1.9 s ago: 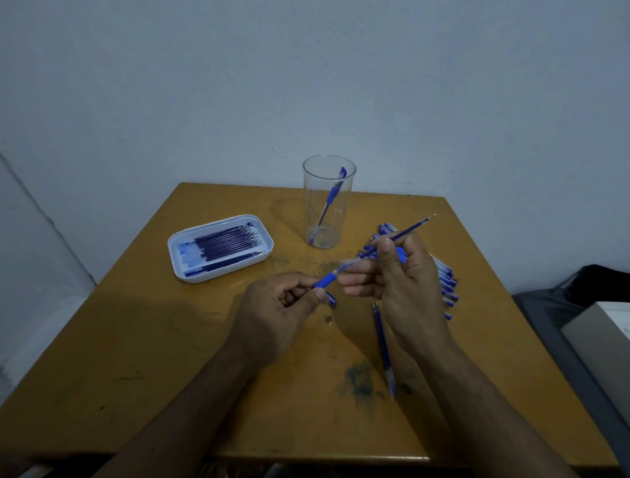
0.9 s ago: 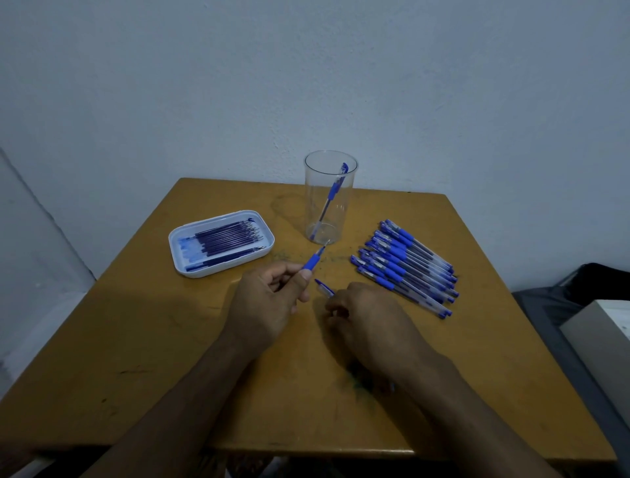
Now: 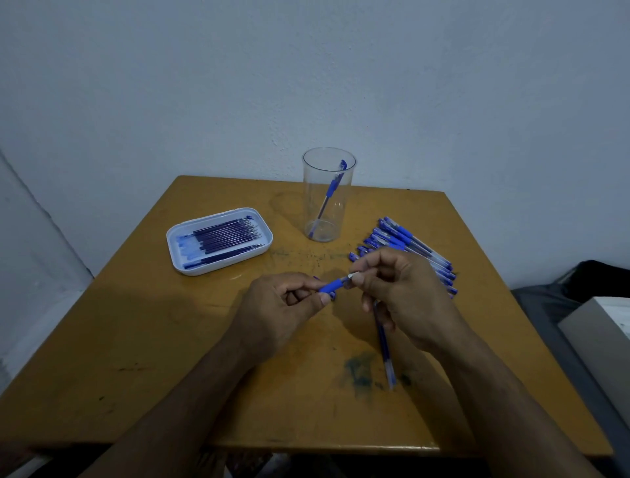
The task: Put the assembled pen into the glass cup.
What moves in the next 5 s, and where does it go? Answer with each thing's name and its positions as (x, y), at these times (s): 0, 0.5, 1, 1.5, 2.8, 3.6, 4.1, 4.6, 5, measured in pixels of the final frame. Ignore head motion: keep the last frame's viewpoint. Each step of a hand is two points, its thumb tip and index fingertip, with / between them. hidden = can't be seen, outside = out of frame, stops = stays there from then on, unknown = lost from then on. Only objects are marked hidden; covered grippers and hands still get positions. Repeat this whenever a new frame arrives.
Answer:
clear pen with blue grip: (321, 290) (320, 290) (320, 289) (319, 289) (306, 272) (322, 278) (327, 282) (355, 214) (359, 108)
small metal pen tip: (352, 276) (350, 276) (349, 275) hidden (332, 251) hidden hidden hidden hidden
blue and clear pen cap: (332, 295) (332, 295) (332, 295) (332, 295) (352, 253) (352, 259) (356, 266) (387, 174) (389, 55)
left hand: (327, 296)/(333, 284) (327, 297)/(332, 283) (326, 297)/(331, 283) (326, 292)/(328, 276) (311, 275)/(314, 262) (325, 285)/(329, 265) (328, 289)/(329, 272) (309, 276)/(306, 244) (307, 278)/(305, 253)
right hand: (358, 274)/(356, 275) (353, 260)/(354, 289) (350, 273)/(345, 270) (351, 270)/(349, 277) (365, 246)/(365, 238) (358, 256)/(360, 249) (351, 268)/(360, 253) (368, 194)/(382, 170) (377, 92)/(386, 67)

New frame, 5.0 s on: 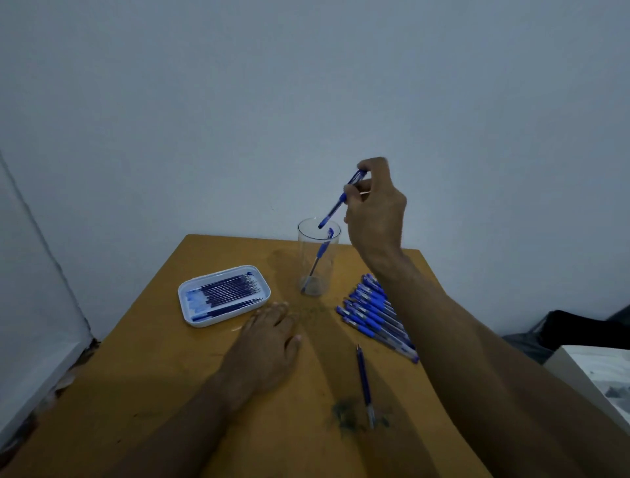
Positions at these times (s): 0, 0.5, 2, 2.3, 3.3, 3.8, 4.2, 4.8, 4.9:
clear pen with blue grip: (341, 200) (315, 259) stops
clear pen with blue grip: hidden hidden hidden hidden (347, 400) (323, 372) (308, 338) (312, 343) (304, 338)
blue and clear pen cap: hidden hidden hidden hidden hidden (325, 327) (322, 325) (327, 331) (340, 314)
left hand: (300, 329)/(298, 306) (299, 330)/(298, 306) (301, 331)/(299, 308) (301, 331)/(299, 307) (292, 330)/(296, 313) (306, 329)/(315, 339) (312, 339)/(317, 346) (313, 340)/(321, 352) (306, 335)/(318, 338)
right hand: (353, 187)/(359, 172) (330, 228)/(326, 228) (342, 293)/(345, 295) (331, 274)/(336, 276) (314, 339)/(325, 358) (325, 309)/(325, 316) (323, 326)/(321, 325) (333, 322)/(333, 327) (348, 307)/(346, 312)

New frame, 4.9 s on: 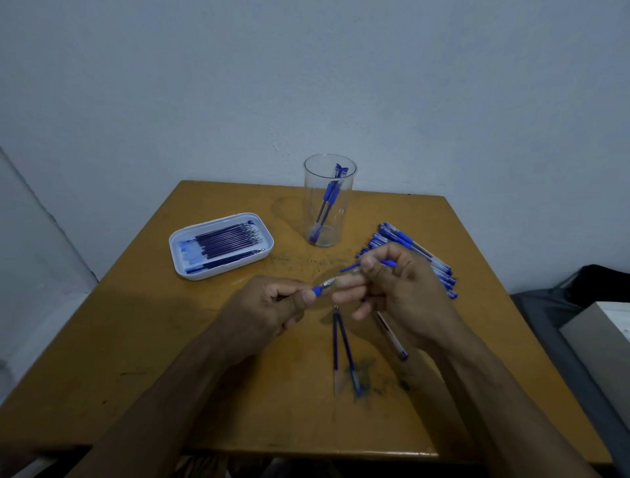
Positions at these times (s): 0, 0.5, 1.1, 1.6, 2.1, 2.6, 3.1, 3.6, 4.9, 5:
clear pen with blue grip: (311, 294) (283, 278) (290, 294) (297, 299) (299, 300) (298, 294) (296, 294) (283, 283) (294, 292) (284, 287)
blue and clear pen cap: (356, 264) (301, 304) (311, 306) stops
small metal pen tip: (329, 282) (299, 264) (316, 285) (325, 291) (324, 292) (324, 281) (327, 278) hidden (300, 319) (300, 319)
blue ink refill: hidden hidden hidden hidden hidden hidden hidden (305, 266) (344, 259) (377, 251)
left hand: (313, 290)/(327, 294) (285, 274)/(293, 281) (303, 299)/(309, 286) (308, 300)/(313, 292) (311, 303)/(317, 293) (309, 298)/(317, 290) (305, 298)/(312, 292) (289, 283)/(294, 283) (294, 296)/(301, 291) (284, 289)/(289, 284)
right hand: (364, 258)/(361, 264) (311, 309)/(303, 294) (322, 266)/(322, 298) (317, 294)/(317, 282) (324, 281)/(326, 293) (325, 278)/(323, 278) (326, 278)/(322, 277) (300, 312)/(298, 303) (358, 252)/(353, 243) (388, 241)/(380, 232)

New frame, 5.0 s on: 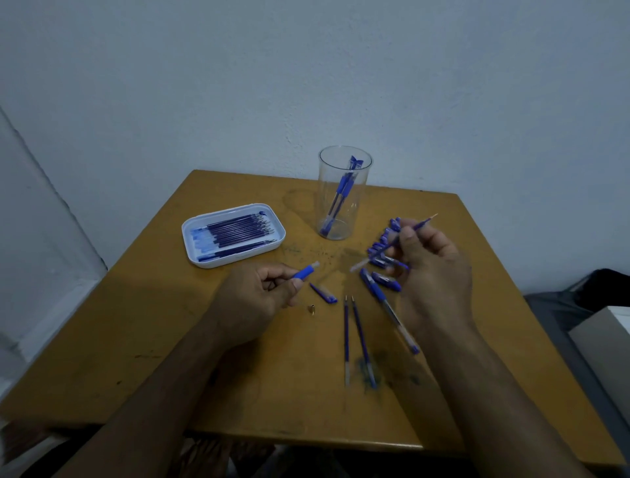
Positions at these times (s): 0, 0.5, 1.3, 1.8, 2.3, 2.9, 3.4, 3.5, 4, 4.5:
clear pen with blue grip: (296, 277) (302, 282) (307, 286) (307, 284) (309, 286) (303, 280) (159, 229) (145, 231) (141, 224) (251, 236)
blue ink refill: (393, 243) (346, 332) hidden hidden hidden hidden hidden hidden hidden (386, 344)
blue ink refill: (346, 341) (356, 323) (368, 297) (378, 299) (379, 305) (380, 304) hidden hidden hidden (383, 344)
blue ink refill: (362, 341) (367, 323) (373, 300) (386, 320) (383, 306) (385, 322) hidden hidden hidden (389, 344)
left hand: (297, 279)/(302, 274) (303, 285)/(309, 278) (309, 289)/(316, 285) (309, 289)/(314, 282) (313, 290)/(319, 285) (305, 283)/(310, 276) (162, 226)/(171, 230) (146, 227)/(155, 233) (144, 222)/(151, 225) (253, 237)/(261, 228)
right hand: (404, 234)/(396, 225) (339, 302)/(344, 299) (371, 310)/(364, 300) (378, 312)/(374, 297) (376, 313)/(370, 302) (371, 314)/(369, 302) (253, 228)/(248, 225) (242, 234)/(239, 231) (235, 237)/(229, 233) (292, 222)/(290, 222)

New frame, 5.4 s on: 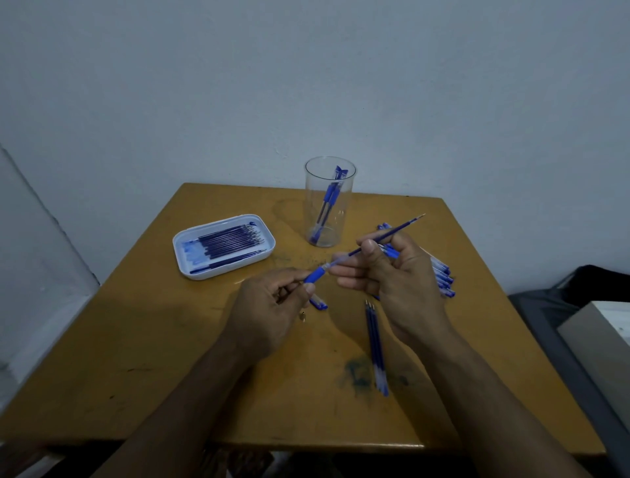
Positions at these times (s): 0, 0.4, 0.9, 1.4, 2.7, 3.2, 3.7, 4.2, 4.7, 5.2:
clear pen with blue grip: (308, 281) (308, 282) (312, 284) (280, 262) (305, 291) (309, 292) (306, 292) (296, 277) (287, 269) (310, 281)
blue and clear pen cap: (318, 303) (318, 303) (318, 303) (318, 303) (318, 303) (318, 303) (318, 303) (318, 303) (319, 292) (354, 259)
small metal pen tip: (302, 316) (302, 316) (302, 316) hidden (329, 280) (334, 281) (331, 283) (321, 259) (308, 247) (337, 265)
blue ink refill: (376, 240) (377, 241) (350, 260) hidden hidden hidden hidden hidden hidden hidden
left hand: (310, 286)/(318, 274) (309, 287)/(315, 273) (314, 289)/(322, 268) (278, 265)/(283, 260) (308, 296)/(318, 282) (313, 299)/(322, 282) (311, 299)/(320, 281) (300, 280)/(301, 261) (286, 274)/(290, 256) (309, 289)/(313, 268)
right hand: (368, 241)/(360, 242) (369, 241)/(360, 242) (346, 257)/(334, 270) (302, 316)/(291, 301) (334, 266)/(331, 278) (335, 264)/(335, 290) (333, 274)/(331, 272) (324, 272)/(330, 260) (310, 292)/(311, 287) (362, 251)/(363, 242)

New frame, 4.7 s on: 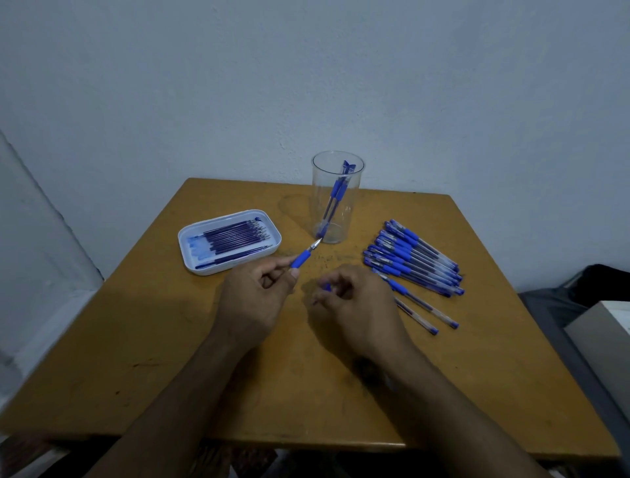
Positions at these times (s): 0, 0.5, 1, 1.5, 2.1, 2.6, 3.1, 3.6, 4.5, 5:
clear pen with blue grip: (294, 265) (318, 277) (322, 278) (330, 268) (375, 100) (335, 191) (325, 198) stops
blue and clear pen cap: (327, 288) (365, 256) (359, 261) (366, 246) (438, 3) hidden hidden hidden hidden hidden
small metal pen tip: (316, 242) (345, 261) hidden hidden hidden hidden hidden hidden hidden hidden
capped blue gel pen: (401, 305) (401, 305) (401, 305) (401, 305) (401, 305) (401, 305) (401, 305) (374, 281) (333, 327) (334, 301)
left hand: (293, 269)/(297, 251) (318, 285)/(321, 264) (320, 283)/(325, 263) (321, 275)/(325, 251) (316, 276)/(314, 256) (314, 274)/(313, 251) (315, 274)/(313, 255) (315, 277)/(313, 255) (342, 289)/(348, 298) (330, 297)/(334, 316)
right hand: (317, 288)/(318, 283) (371, 246)/(373, 237) (356, 259)/(358, 250) (353, 252)/(369, 230) (396, 90)/(415, 54) (339, 152)/(335, 148) (356, 157)/(353, 156) (380, 285)/(380, 282) (344, 298)/(341, 299) (341, 291)/(337, 288)

